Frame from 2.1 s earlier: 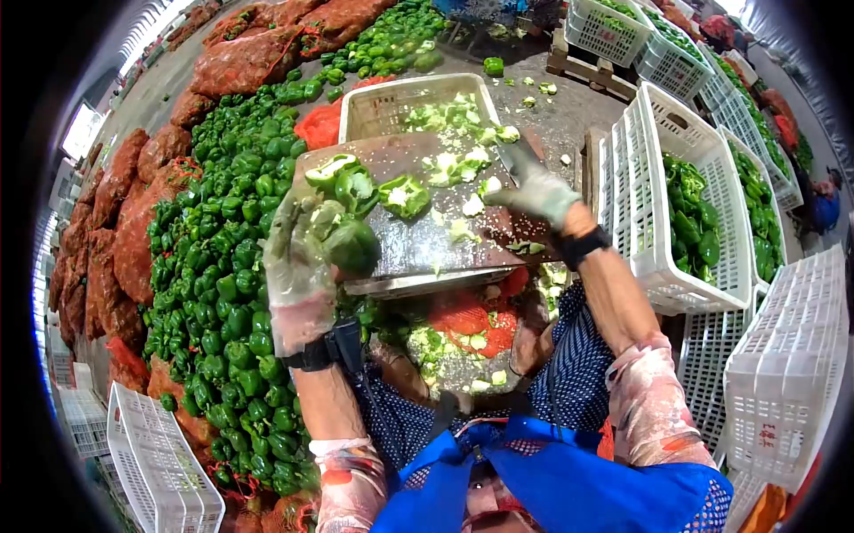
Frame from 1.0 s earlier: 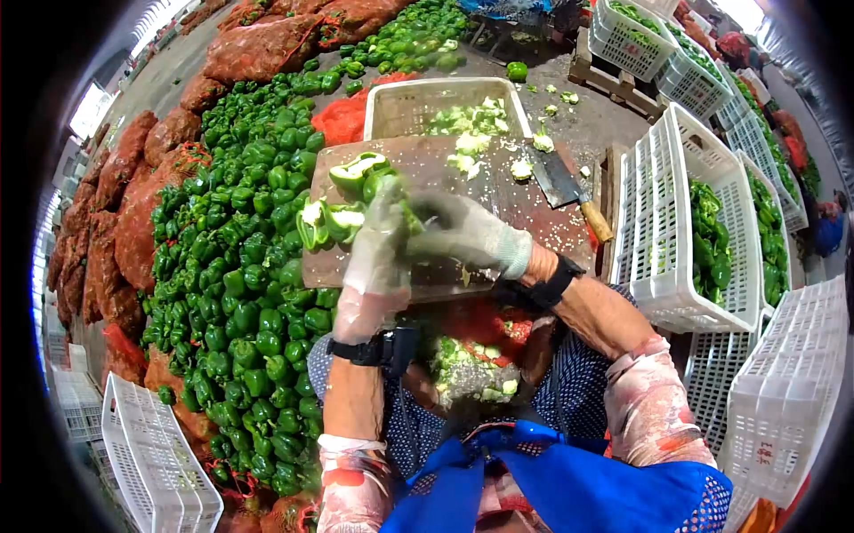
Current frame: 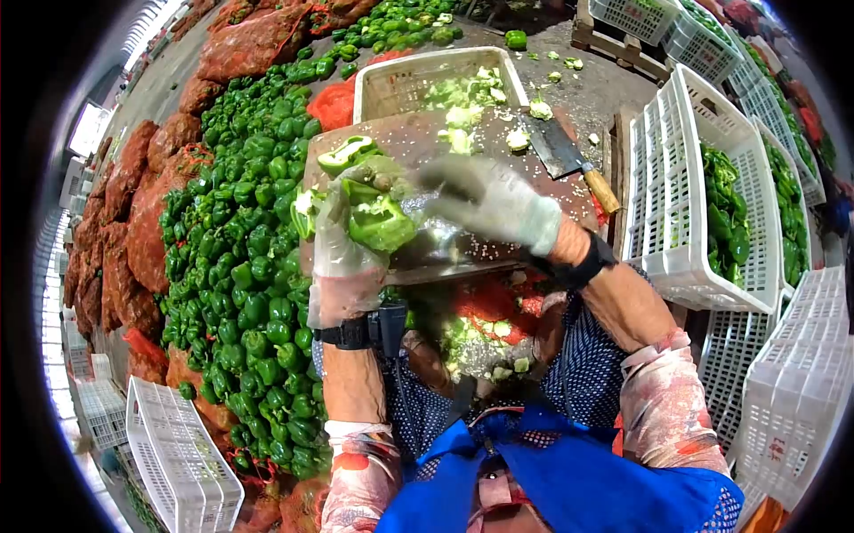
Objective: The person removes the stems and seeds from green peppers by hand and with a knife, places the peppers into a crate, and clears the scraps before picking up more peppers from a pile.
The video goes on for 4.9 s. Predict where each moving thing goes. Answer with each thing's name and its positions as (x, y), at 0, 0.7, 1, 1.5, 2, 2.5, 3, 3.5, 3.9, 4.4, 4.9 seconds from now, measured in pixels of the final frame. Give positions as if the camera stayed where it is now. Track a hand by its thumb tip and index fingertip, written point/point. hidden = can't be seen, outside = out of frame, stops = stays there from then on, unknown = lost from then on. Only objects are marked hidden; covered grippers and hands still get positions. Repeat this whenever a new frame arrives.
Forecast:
cleaver with wooden handle: (568, 160) (568, 160) (568, 160) (568, 160) (567, 162) (502, 210) (492, 184) (506, 181) (508, 174) (528, 177) (528, 177)
cut green pepper: (379, 220) (388, 195) (393, 195) (476, 206) (466, 216) (458, 213) (450, 205) (441, 203) (508, 212) hidden hidden
dark green pepper: (368, 236) (368, 236) (368, 236) (368, 236) (368, 236) (368, 236) (368, 236) (368, 236) (368, 236) (393, 229) (434, 216)
left hand: (330, 181)/(363, 165) (387, 183)/(394, 169) (400, 189)/(393, 162) (482, 214)/(476, 206) (482, 247)/(473, 226) (457, 248)/(456, 226) (455, 247)/(448, 228) (445, 233)/(438, 214) (507, 276)/(516, 233) (393, 233)/(375, 212) (447, 226)/(427, 191)
right hand: (427, 206)/(421, 180) (400, 215)/(406, 196) (428, 207)/(426, 186) (535, 206)/(530, 177) (583, 183)/(594, 176) (551, 244)/(554, 214) (545, 244)/(538, 201) (535, 211)/(534, 190) (514, 211)/(505, 201) (654, 116)/(632, 112) (466, 225)/(438, 192)

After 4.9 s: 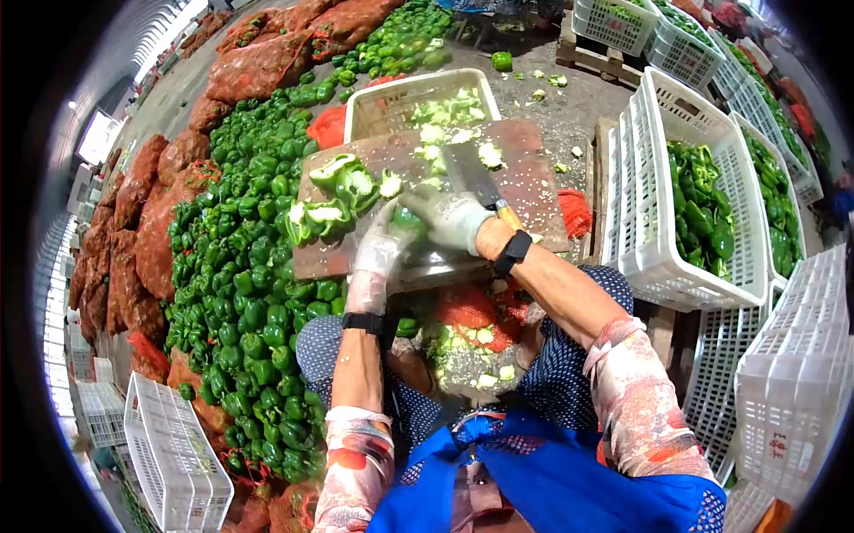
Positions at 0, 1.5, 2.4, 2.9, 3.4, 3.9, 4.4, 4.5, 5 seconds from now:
dark green pepper: (406, 220) (383, 158) (380, 168) (381, 174) (371, 190) (389, 180) (372, 177) (377, 180) (393, 180)
left hand: (417, 229)/(401, 199) (373, 180)/(365, 154) (362, 169)/(383, 153) (362, 177)/(376, 157) (344, 194)/(366, 183) (370, 169)/(384, 165) (351, 175)/(370, 159) (361, 176)/(371, 158) (377, 170)/(384, 157)
right hand: (433, 227)/(408, 198) (404, 160)/(398, 162) (390, 202)/(390, 162) (376, 189)/(387, 165) (361, 196)/(385, 156) (415, 227)/(418, 218) (374, 213)/(382, 180) (376, 217)/(389, 187) (396, 218)/(408, 182)

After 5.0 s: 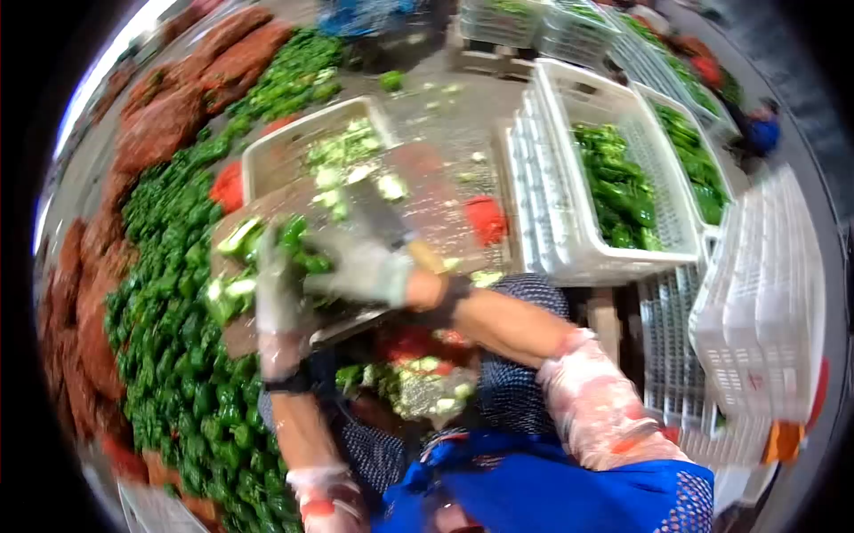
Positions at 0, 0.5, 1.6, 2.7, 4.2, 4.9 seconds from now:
green pepper half: (303, 292) (303, 292) (288, 265) (297, 276) hidden hidden
left hand: (277, 240)/(283, 221) (200, 271)/(217, 242) (262, 249)/(287, 233) (296, 263)/(295, 239) (153, 322)/(172, 284) (167, 299)/(183, 269)
right hand: (308, 285)/(313, 241) (461, 133)/(435, 125) (295, 282)/(285, 245) (311, 278)/(307, 240) (258, 238)/(273, 221) (262, 259)/(258, 245)

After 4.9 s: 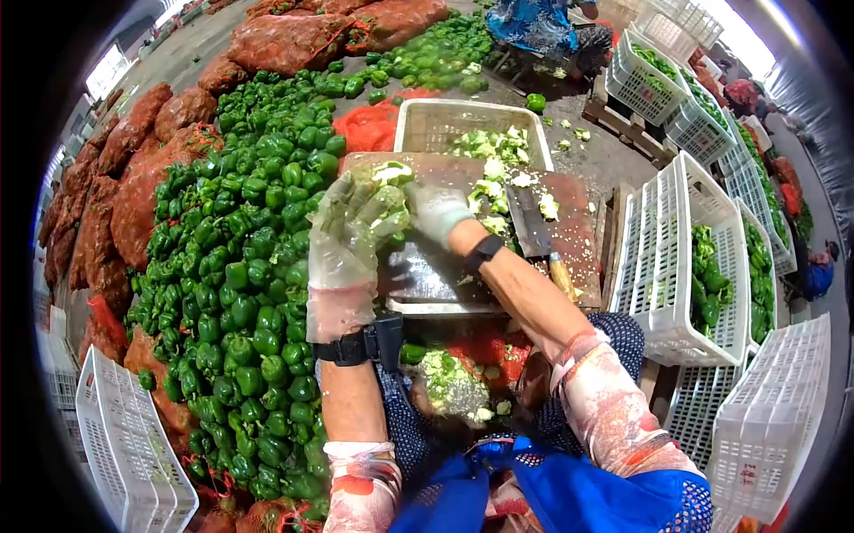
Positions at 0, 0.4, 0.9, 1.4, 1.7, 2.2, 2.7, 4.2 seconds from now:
cut green pepper: (407, 207) (437, 211) (443, 212) (457, 228) (430, 220) (477, 216) (741, 249) hidden
cut green pepper: (392, 175) (392, 175) (392, 175) (392, 175) (392, 175) (392, 175) (392, 175) (450, 190)
left hand: (328, 197)/(354, 177) (346, 194)/(361, 176) (450, 201)/(440, 181) (426, 199)/(448, 177) (390, 203)/(414, 178) (442, 199)/(462, 185) (290, 207)/(326, 174) (462, 196)/(474, 181)
right hand: (414, 211)/(412, 196) (436, 218)/(450, 199) (450, 242)/(450, 204) (488, 233)/(482, 221) (505, 210)/(508, 182) (489, 216)/(487, 195) (699, 191)/(681, 176) (478, 231)/(484, 180)

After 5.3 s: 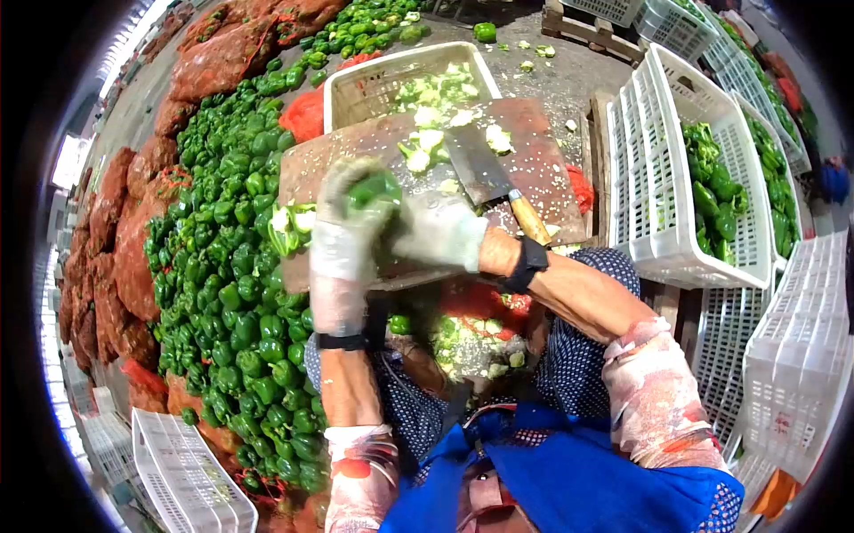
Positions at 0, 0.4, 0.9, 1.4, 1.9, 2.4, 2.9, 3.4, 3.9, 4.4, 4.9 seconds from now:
cut green pepper: (372, 196) (330, 212) (318, 207) (566, 84) hidden hidden hidden hidden hidden hidden hidden
cut green pepper: hidden hidden hidden (316, 232) (395, 192) (400, 188) (400, 182) (354, 199) (351, 210) (350, 233) (352, 213)
left hand: (388, 195)/(378, 168) (253, 218)/(311, 177) (242, 225)/(293, 179) (235, 215)/(257, 181) (376, 218)/(369, 189) (407, 201)/(401, 181) (402, 192)/(390, 170) (323, 183)/(359, 165) (325, 195)/(350, 170) (332, 221)/(370, 187) (344, 189)/(347, 179)
right hand: (395, 242)/(398, 209) (398, 177)/(404, 186) (389, 185)/(393, 150) (585, 101)/(573, 94) (446, 166)/(440, 146) (417, 203)/(401, 170) (418, 201)/(403, 164) (366, 229)/(369, 172) (371, 239)/(360, 189) (370, 270)/(353, 231) (359, 253)/(366, 210)

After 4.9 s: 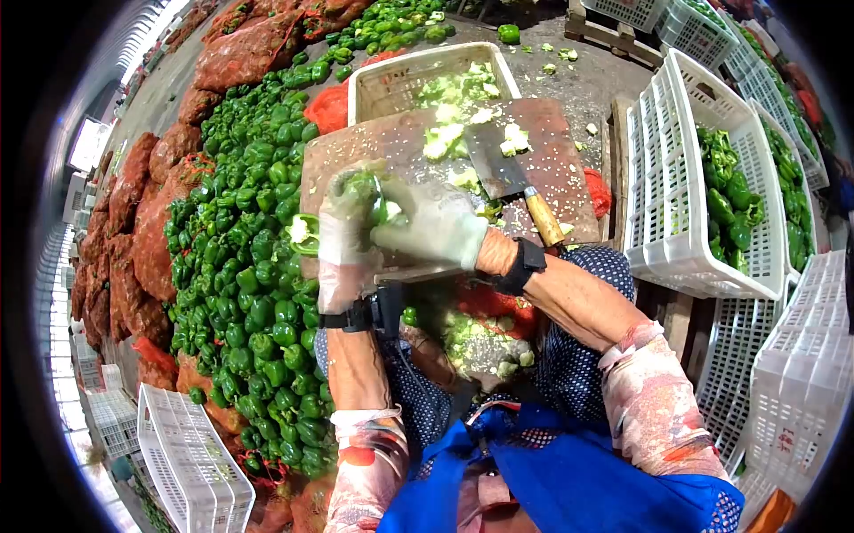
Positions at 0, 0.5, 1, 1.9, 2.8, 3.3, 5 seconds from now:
cut green pepper: (370, 200) (359, 219) (363, 211) (428, 173) hidden hidden hidden
cut green pepper: (306, 235) (306, 235) (306, 235) (306, 235) (321, 229) (397, 181) (403, 239)
left hand: (363, 176)/(367, 167) (349, 189)/(352, 173) (342, 192)/(357, 172) (346, 185)/(377, 154) (320, 234)/(307, 211) (399, 194)/(391, 165) (379, 214)/(427, 193)
right hand: (374, 237)/(384, 198) (381, 233)/(375, 210) (419, 210)/(414, 184) (424, 166)/(410, 130) (555, 93)/(537, 95) (411, 184)/(399, 175) (417, 266)/(403, 258)

